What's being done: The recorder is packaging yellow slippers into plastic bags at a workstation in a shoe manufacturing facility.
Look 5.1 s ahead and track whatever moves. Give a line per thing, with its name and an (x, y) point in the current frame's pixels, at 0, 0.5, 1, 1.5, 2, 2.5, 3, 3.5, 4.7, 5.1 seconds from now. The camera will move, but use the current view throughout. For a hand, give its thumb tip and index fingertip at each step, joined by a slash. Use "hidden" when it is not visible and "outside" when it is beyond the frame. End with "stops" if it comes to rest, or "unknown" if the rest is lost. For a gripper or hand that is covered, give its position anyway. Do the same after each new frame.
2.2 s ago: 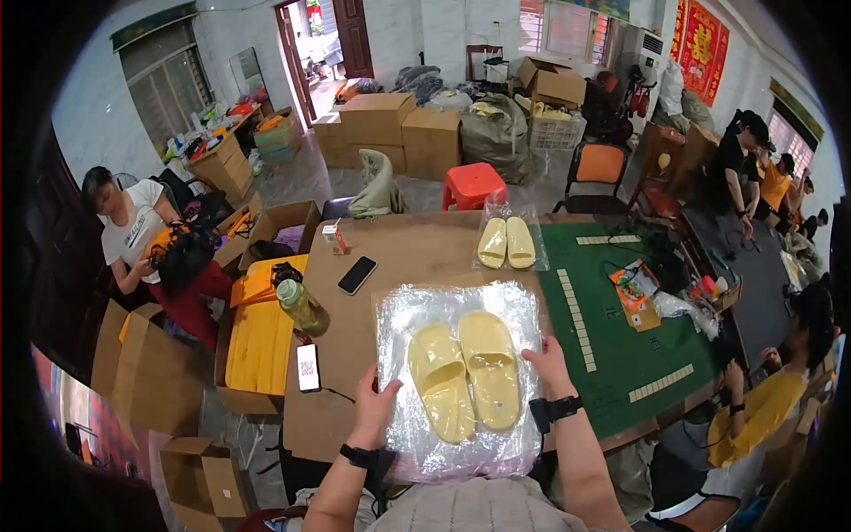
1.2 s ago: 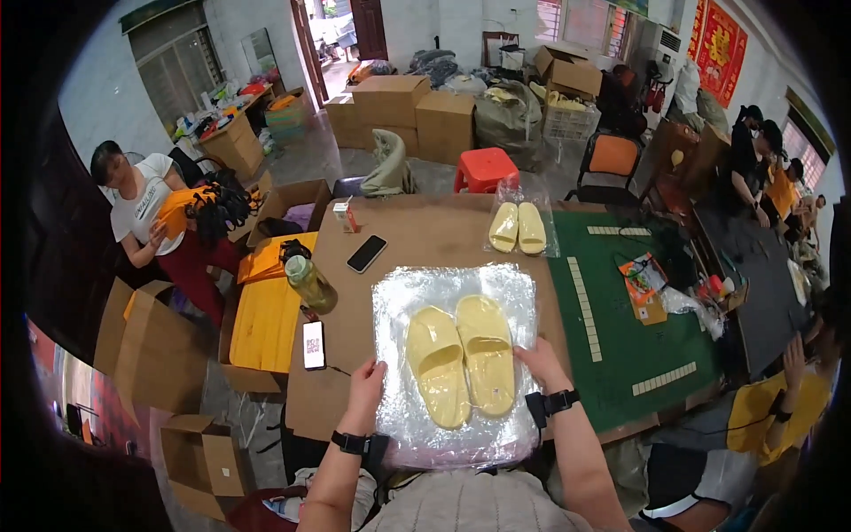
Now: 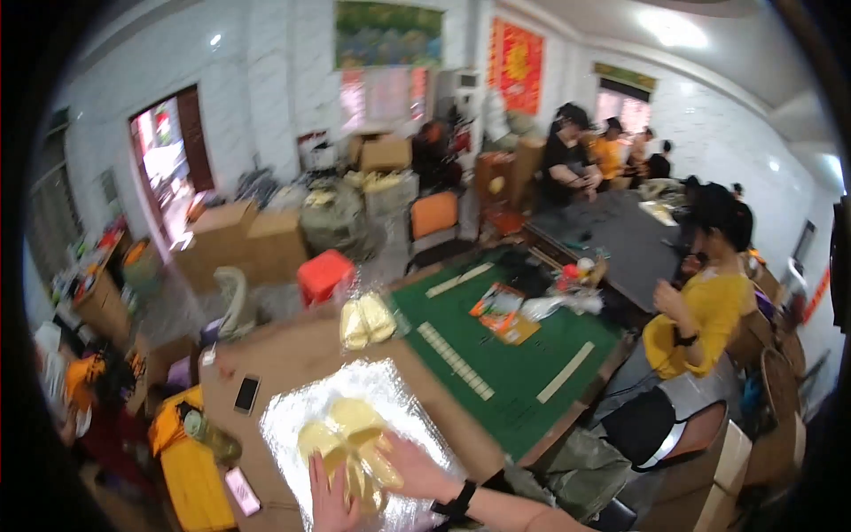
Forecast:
left hand: (360, 497)/(342, 462) (381, 505)/(366, 473) (374, 501)/(360, 468) (371, 504)/(356, 473) (390, 496)/(370, 466) (371, 504)/(355, 475) (375, 500)/(363, 466) (372, 496)/(359, 467) (372, 500)/(362, 473) (382, 502)/(363, 471)
right hand: (384, 485)/(378, 445) (394, 494)/(382, 460) (380, 491)/(374, 457) (374, 494)/(364, 461) (401, 486)/(389, 453) (379, 491)/(369, 460) (374, 486)/(370, 455) stops

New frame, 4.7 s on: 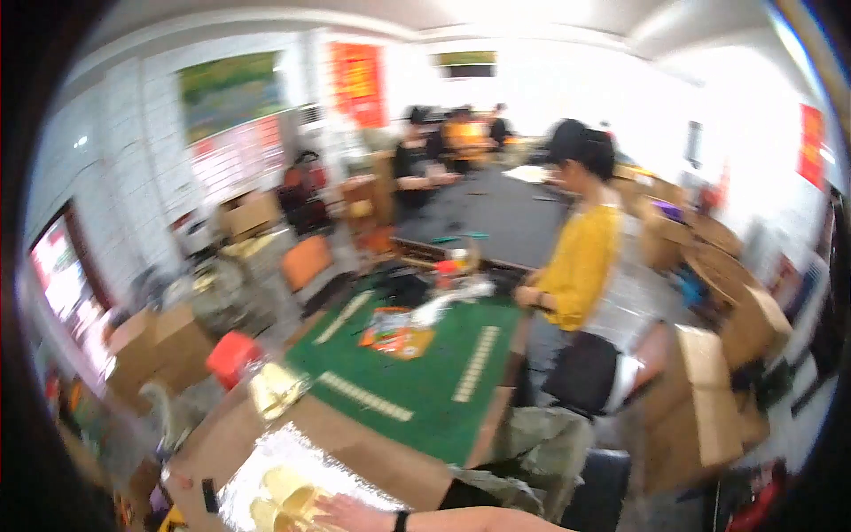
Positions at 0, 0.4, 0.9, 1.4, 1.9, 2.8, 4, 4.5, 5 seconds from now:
pair of yellow slippers in a clear bag: (286, 503) (286, 503) (286, 503) (286, 503) (286, 503) (286, 503) (295, 525) stops
left hand: outside outside outside outside outside/(310, 528) outside outside outside outside
right hand: outside/(317, 522) outside/(315, 520) outside/(307, 531) outside outside (372, 502)/(360, 499) (393, 518)/(386, 519) (383, 505)/(376, 507) (377, 504)/(384, 505)

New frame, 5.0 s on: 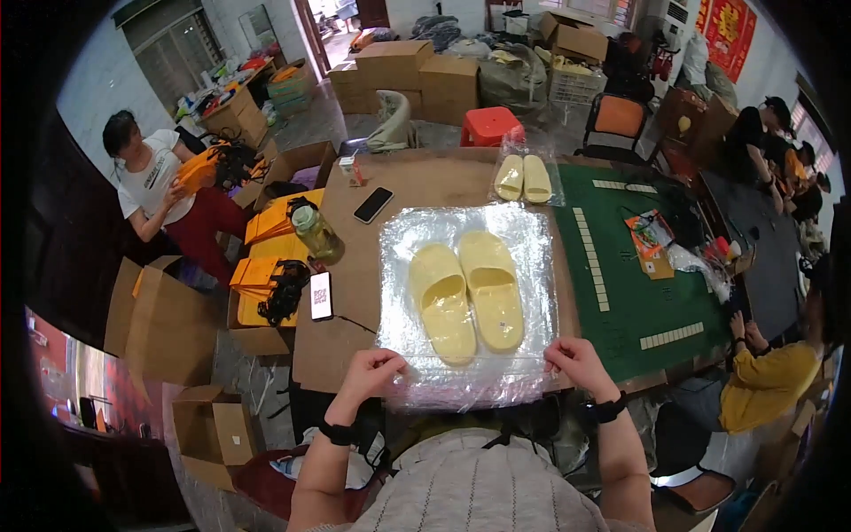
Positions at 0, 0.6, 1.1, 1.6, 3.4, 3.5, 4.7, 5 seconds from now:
left hand: (400, 361)/(404, 365) (449, 373)/(462, 346) (440, 371)/(452, 341) (435, 368)/(452, 339) (429, 359)/(436, 329) stops
right hand: (546, 352)/(546, 359) (530, 344)/(537, 337) (474, 356)/(490, 317) (474, 351)/(491, 316) (489, 341)/(491, 317) stops

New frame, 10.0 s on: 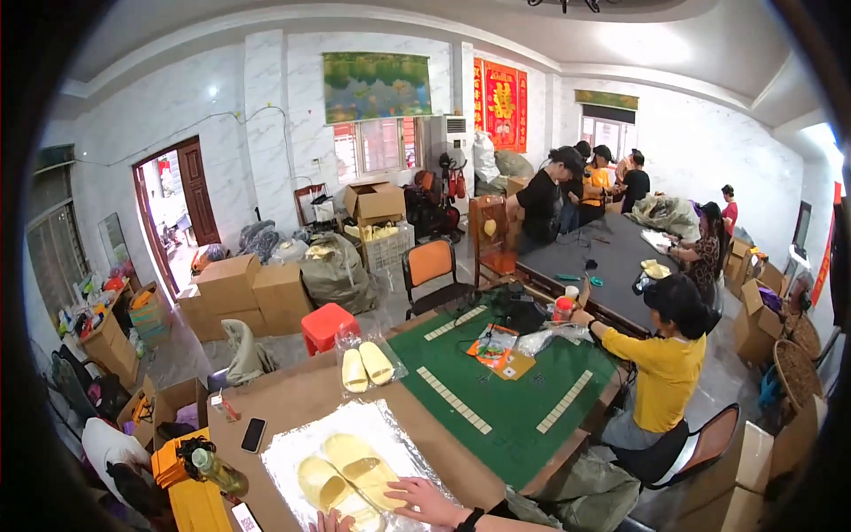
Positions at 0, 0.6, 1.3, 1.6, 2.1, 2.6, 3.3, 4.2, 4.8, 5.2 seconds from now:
right hand: (397, 510)/(390, 494) (395, 512)/(386, 494) (396, 511)/(387, 494) (396, 509)/(387, 493) (395, 511)/(385, 494) (396, 511)/(387, 494) (395, 511)/(386, 494) (420, 467)/(420, 455) (349, 487)/(361, 481) (350, 484)/(355, 480)

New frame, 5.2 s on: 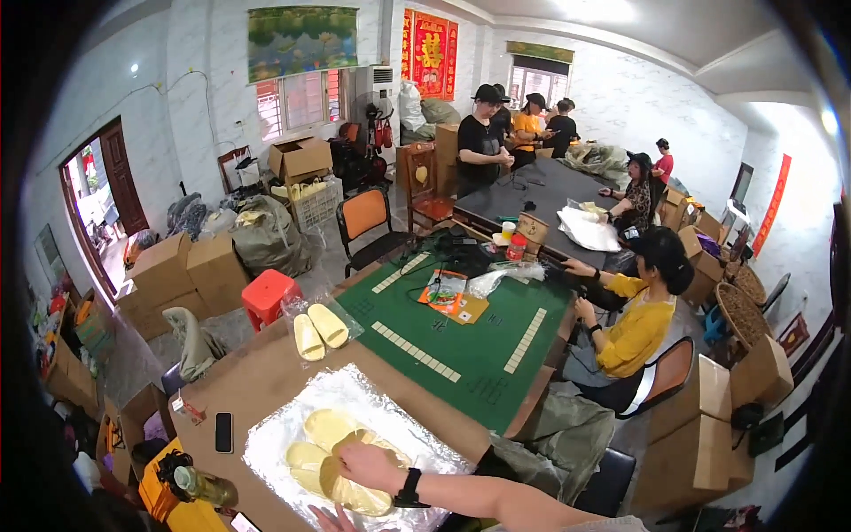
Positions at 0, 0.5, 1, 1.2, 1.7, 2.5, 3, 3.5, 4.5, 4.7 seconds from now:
pair of yellow slippers in a clear bag: (346, 462) (335, 456) (345, 450) (359, 440) (453, 395) stops
bundle of clear plastic bags: (588, 229) (588, 229) (588, 229) (588, 229) (588, 229) (588, 229) (588, 229) (588, 229) (525, 342) (517, 351)
right hand: (342, 463)/(345, 457) (329, 468)/(338, 452) (343, 449)/(350, 445) (356, 438)/(365, 435) (454, 380)/(462, 384) (488, 375)/(488, 374) (542, 337)/(540, 341) (588, 304)/(576, 310) (548, 303)/(551, 272) (535, 307)/(534, 305)

